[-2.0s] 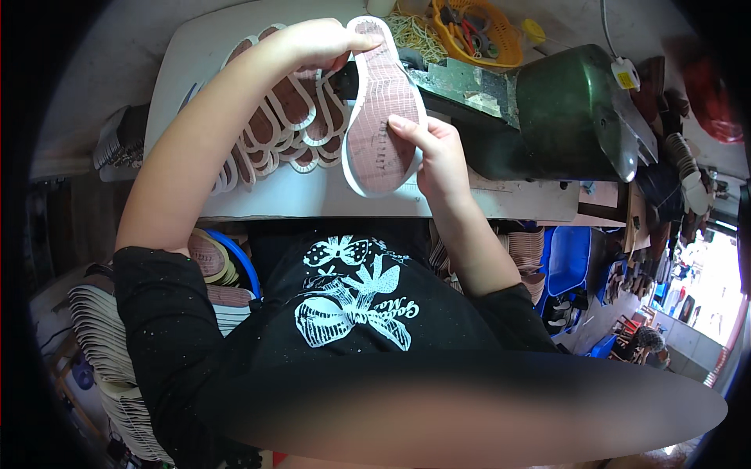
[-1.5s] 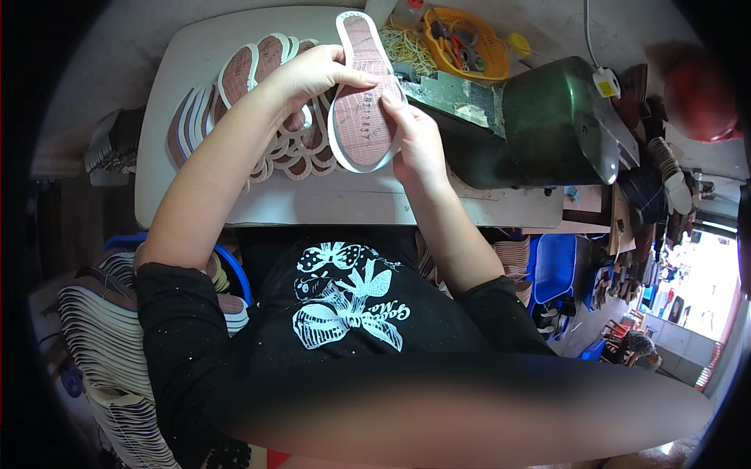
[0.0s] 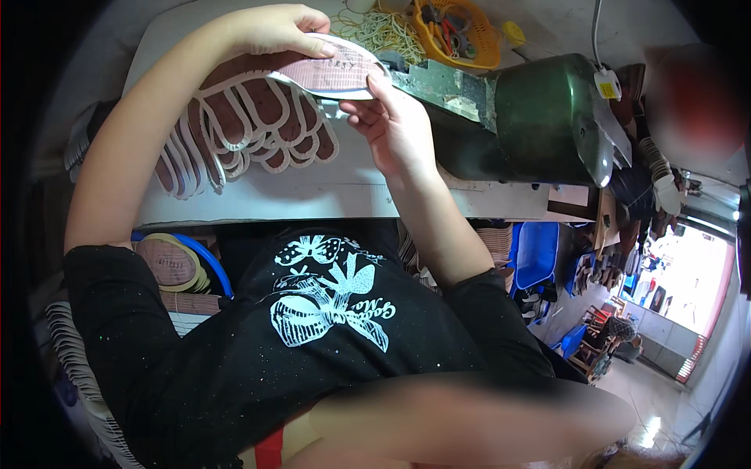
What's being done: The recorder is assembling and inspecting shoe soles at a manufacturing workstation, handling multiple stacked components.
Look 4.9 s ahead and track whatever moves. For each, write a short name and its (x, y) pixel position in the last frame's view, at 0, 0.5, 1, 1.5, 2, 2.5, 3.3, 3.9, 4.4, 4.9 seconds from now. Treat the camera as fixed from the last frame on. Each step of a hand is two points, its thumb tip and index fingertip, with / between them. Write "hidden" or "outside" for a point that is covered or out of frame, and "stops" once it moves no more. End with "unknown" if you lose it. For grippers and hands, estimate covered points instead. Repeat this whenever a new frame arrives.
pink insole with white edging: (299, 70) (309, 125) (352, 127) (358, 95) (241, 79) (226, 79) stops
pink insole with white edging: (164, 174) (164, 174) (164, 174) (164, 174) (164, 174) (124, 157) (354, 168) (335, 135) (350, 106) (355, 85)
left hand: (332, 58)/(313, 54) (340, 83)/(316, 99) (350, 88)/(322, 112) (352, 49)/(320, 67) (154, 79)/(143, 95) (146, 128)/(99, 133) (358, 108)/(374, 90) (324, 85)/(313, 71) (336, 45)/(324, 45) (340, 22)/(327, 27)
right hand: (380, 77)/(357, 77) (378, 77)/(363, 91) (354, 126)/(338, 127) (382, 139)/(367, 156) (266, 117)/(274, 141) (318, 200)/(318, 201) (387, 157)/(354, 107) (352, 113)/(348, 121) (376, 89)/(373, 95) (372, 125)/(352, 124)

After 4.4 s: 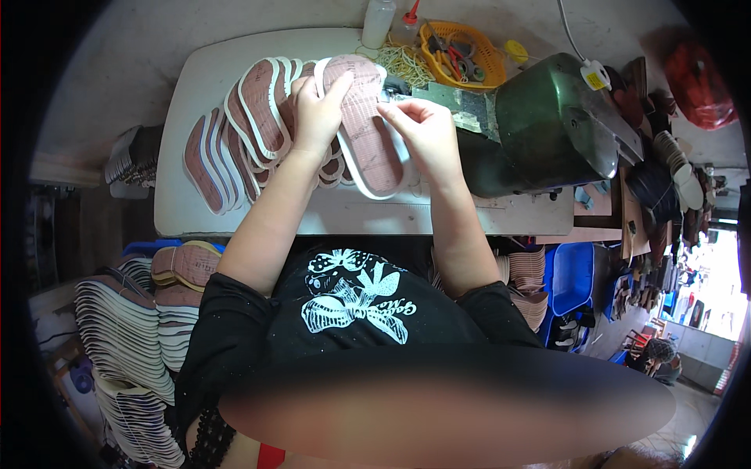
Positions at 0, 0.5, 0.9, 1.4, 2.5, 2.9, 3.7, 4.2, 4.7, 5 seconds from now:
pink insole with white edging: (363, 127) (366, 108) (356, 84) (336, 81) (324, 113) (333, 127) (371, 115) (360, 100) (364, 92) (344, 82)
left hand: (349, 77)/(340, 78) (352, 57)/(343, 63) (363, 65)/(362, 48) (354, 82)/(343, 86) (347, 98)/(329, 105) (351, 101)/(326, 113) (367, 79)/(324, 94) (362, 90)/(363, 82) (353, 73)/(338, 85) (346, 59)/(335, 43)
right hand: (383, 111)/(382, 116) (381, 141)/(367, 143) (368, 106)/(354, 105) (373, 103)/(349, 109) (379, 96)/(351, 107) (371, 98)/(354, 106) (374, 146)/(365, 143) (369, 128)/(360, 130) (357, 136)/(343, 135) (362, 110)/(345, 108)

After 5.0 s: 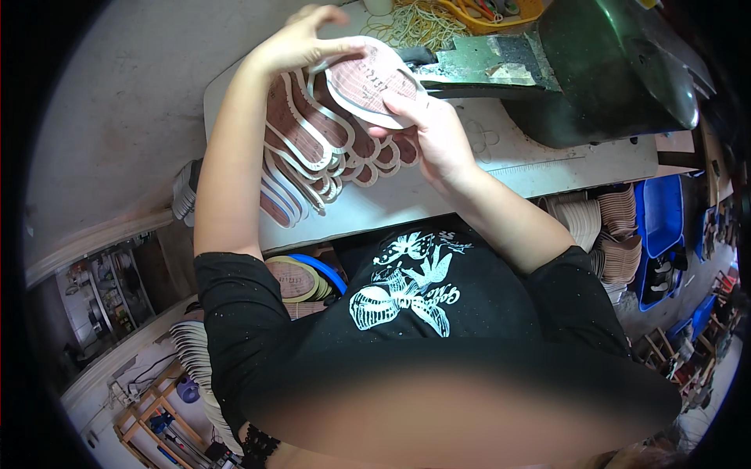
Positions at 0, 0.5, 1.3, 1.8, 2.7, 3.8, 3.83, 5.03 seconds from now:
pink insole with white edging: (358, 73) (351, 75) (371, 136) (404, 131) (382, 173) (390, 203) (390, 203) (387, 178)
left hand: (356, 40)/(338, 28) (370, 62)/(361, 59) (382, 93)/(368, 113) (388, 100)/(368, 131) (352, 151)/(347, 121) (384, 181)/(382, 162) (384, 181)/(381, 161) (342, 136)/(336, 116)
right hand: (392, 96)/(375, 97) (401, 84)/(378, 94) (402, 80)/(391, 100) (400, 118)/(402, 129) (411, 175)/(423, 158) (422, 187)/(430, 174) (423, 187)/(430, 173) (419, 184)/(410, 168)

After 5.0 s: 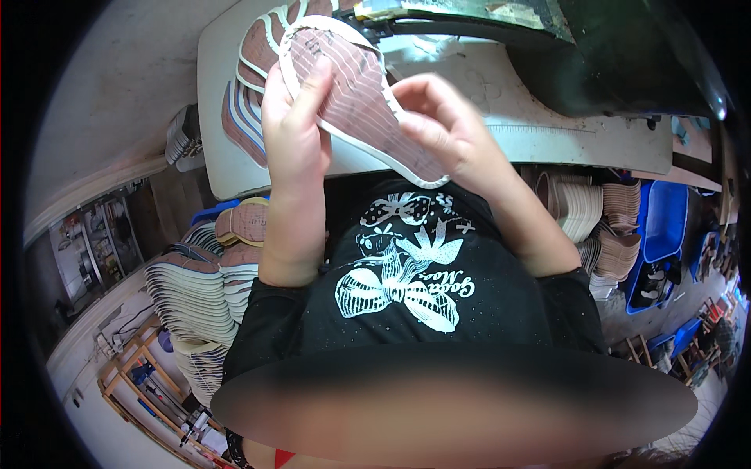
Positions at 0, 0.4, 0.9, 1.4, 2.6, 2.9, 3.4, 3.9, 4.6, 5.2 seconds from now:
pink insole with white edging: (361, 108) (378, 74) (396, 36) (299, 56) (275, 47) stops
pink insole with white edging: (238, 127) (238, 127) (238, 127) (238, 127) (308, 107) (345, 146) (309, 91) (341, 85) (398, 36) (369, 3)
left hand: (317, 62)/(316, 43) outside outside (206, 47)/(226, 42) (303, 45)/(339, 14) (327, 43)/(394, 25) (330, 55)/(312, 32) (323, 45)/(329, 36) outside outside
right hand: (400, 119)/(394, 103) (401, 127)/(387, 135) (423, 78)/(406, 87) (337, 70)/(333, 95) (392, 128)/(380, 58) (421, 96)/(395, 37) (405, 68)/(401, 58) (385, 39)/(395, 66) (429, 35)/(434, 50) (406, 22)/(388, 26)

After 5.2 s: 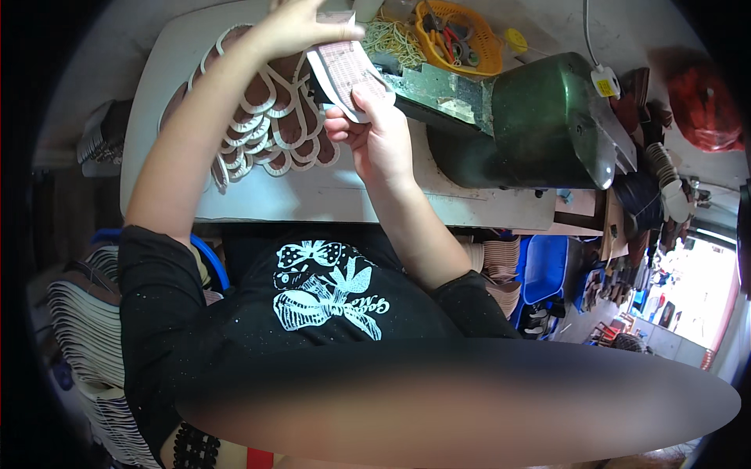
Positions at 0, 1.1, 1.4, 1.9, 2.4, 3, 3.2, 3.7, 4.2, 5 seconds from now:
pink insole with white edging: (346, 68) (292, 75) (282, 87) (285, 115) (299, 130) (363, 133) (351, 117) (336, 70) (333, 59) (318, 55)
left hand: (334, 23)/outside (328, 69)/(311, 70) (329, 75)/(303, 76) (330, 89)/(309, 98) (340, 83)/(324, 102) (352, 80)/(310, 108) (358, 62)/(311, 77) (350, 46)/(347, 50) (342, 38)/(311, 48) (333, 52)/(320, 47)
right hand: (363, 92)/(343, 90) (370, 79)/(338, 86) (373, 76)/(342, 82) (371, 75)/(344, 85) (361, 77)/(340, 90) (371, 185)/(356, 181) (352, 175)/(336, 176) (340, 86)/(327, 84) (337, 87)/(318, 89) (363, 74)/(334, 81)

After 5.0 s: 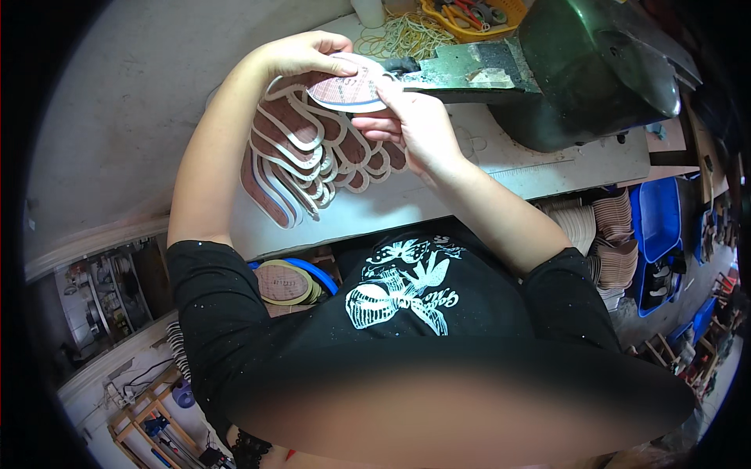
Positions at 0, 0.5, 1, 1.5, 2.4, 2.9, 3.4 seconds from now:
pink insole with white edging: (338, 84) (319, 101) (333, 138) (377, 145) (380, 100) (322, 160) (332, 164)
left hand: (354, 73)/(343, 72) (349, 83)/(339, 88) (354, 103)/(344, 116) (367, 90)/(356, 126) (344, 49)/(336, 78) (258, 132)/(293, 105) (267, 147)/(301, 131)
right hand: (384, 84)/(367, 99) (386, 83)/(369, 96) (387, 83)/(372, 92) (381, 104)/(375, 111) (383, 97)/(369, 117) (323, 145)/(308, 167) (334, 161)/(318, 194)

